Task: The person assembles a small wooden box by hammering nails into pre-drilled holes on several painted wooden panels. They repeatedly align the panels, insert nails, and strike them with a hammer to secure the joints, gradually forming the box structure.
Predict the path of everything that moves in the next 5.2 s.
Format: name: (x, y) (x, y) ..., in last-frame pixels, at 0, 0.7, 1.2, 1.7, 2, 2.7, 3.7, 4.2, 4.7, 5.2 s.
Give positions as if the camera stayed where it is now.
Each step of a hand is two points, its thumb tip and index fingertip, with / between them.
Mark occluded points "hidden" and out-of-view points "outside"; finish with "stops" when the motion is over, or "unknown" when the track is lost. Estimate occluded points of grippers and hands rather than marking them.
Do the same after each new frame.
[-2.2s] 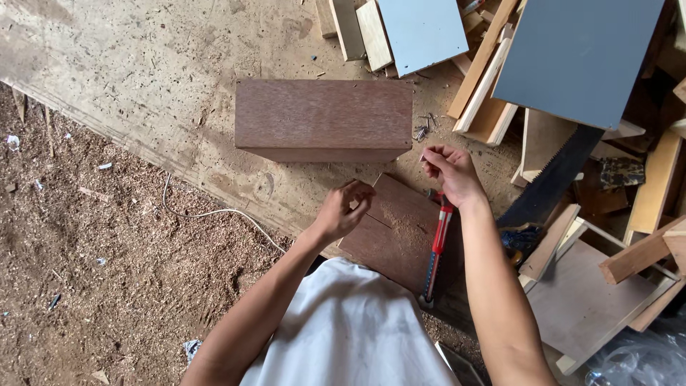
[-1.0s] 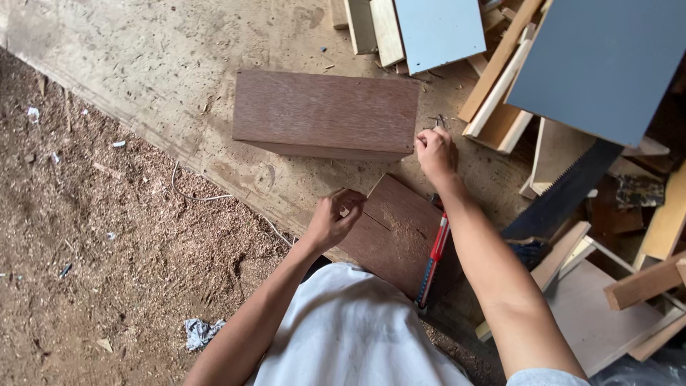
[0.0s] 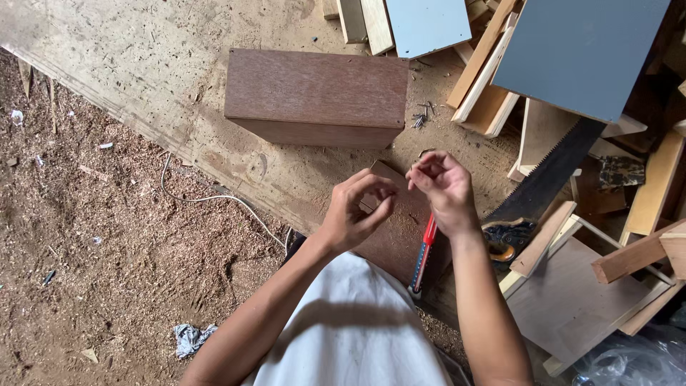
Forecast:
red claw hammer with stars-and-stripes handle: (429, 236) (429, 236) (429, 236) (429, 236) (442, 224) (386, 219) (278, 189) (260, 149) (262, 146) (227, 159)
small metal nail: hidden hidden (426, 156) (445, 189) (382, 168) (217, 111) (225, 107) (220, 118) (221, 127) (219, 127)
left hand: (392, 200)/(395, 189) (364, 207)/(367, 200) (392, 191)/(396, 178) (428, 200)/(435, 190) (303, 152)/(304, 143) (219, 118)/(226, 110) (227, 114)/(232, 107) (221, 122)/(225, 119) (222, 134)/(223, 125) (217, 132)/(221, 125)
right hand: (414, 177)/(418, 169) (417, 134)/(415, 133) (438, 155)/(437, 154) (447, 192)/(445, 187) (439, 209)/(464, 199) (404, 196)/(410, 193) (284, 162)/(282, 153) (260, 130)/(263, 130) (255, 140)/(266, 149) (229, 159)/(248, 159)

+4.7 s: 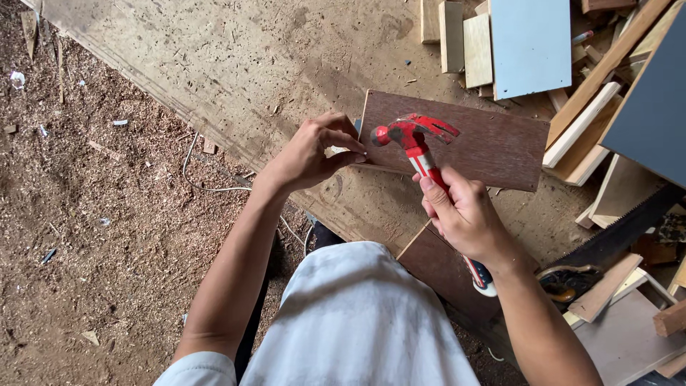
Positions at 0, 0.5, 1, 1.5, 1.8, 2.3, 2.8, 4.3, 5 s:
red claw hammer with stars-and-stripes handle: (439, 191) (424, 204) (415, 210) (429, 220) (421, 210) (433, 212) (426, 212) (444, 220) (426, 204)
left hand: (361, 160)/(366, 152) (359, 159)/(368, 153) (360, 161)/(364, 156) (360, 161)/(369, 155) (361, 166)/(365, 153) (366, 130)/(385, 141) (367, 141)/(390, 136) (362, 139)/(390, 131) (371, 141)/(392, 126)
right hand: (425, 181)/(417, 186) (413, 201)/(421, 200) (407, 207)/(417, 203) (412, 209)/(419, 200) (410, 203)/(423, 214) (423, 198)/(435, 210) (415, 205)/(429, 213) (431, 210)/(434, 218) (411, 188)/(425, 198)

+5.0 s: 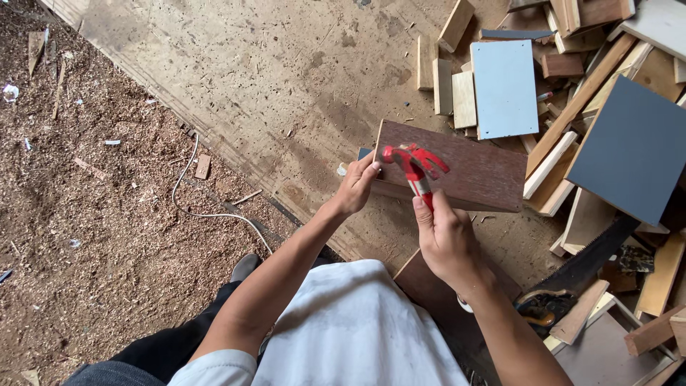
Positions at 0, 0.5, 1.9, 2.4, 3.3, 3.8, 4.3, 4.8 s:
red claw hammer with stars-and-stripes handle: (432, 212) (444, 204) (443, 143) (441, 140) (461, 201) (441, 215) (431, 216) (441, 219)
left hand: (376, 163)/(392, 153) (383, 179)/(378, 162) (390, 186)/(383, 150) (390, 186)/(382, 148) (389, 175)/(379, 143) stops
right hand: (418, 200)/(427, 210) (428, 185)/(437, 201) (405, 178)/(434, 141) (403, 176)/(432, 138) (441, 191)/(440, 196) (425, 198)/(426, 199) (413, 205)/(422, 210) (426, 209)/(428, 206)

